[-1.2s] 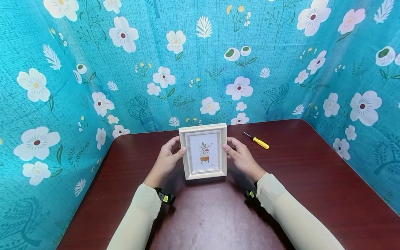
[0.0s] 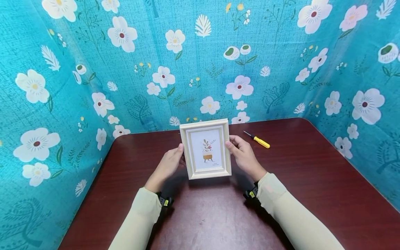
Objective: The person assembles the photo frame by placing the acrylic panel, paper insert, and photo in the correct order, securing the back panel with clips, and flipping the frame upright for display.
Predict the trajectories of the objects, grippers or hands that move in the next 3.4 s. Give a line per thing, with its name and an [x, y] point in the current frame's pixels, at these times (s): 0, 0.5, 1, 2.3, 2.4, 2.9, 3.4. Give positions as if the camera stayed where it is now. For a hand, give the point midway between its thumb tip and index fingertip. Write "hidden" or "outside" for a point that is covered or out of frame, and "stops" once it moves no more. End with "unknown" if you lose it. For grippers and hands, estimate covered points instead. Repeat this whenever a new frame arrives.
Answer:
left hand: [189, 150] [190, 150] [190, 147] [188, 135] stops

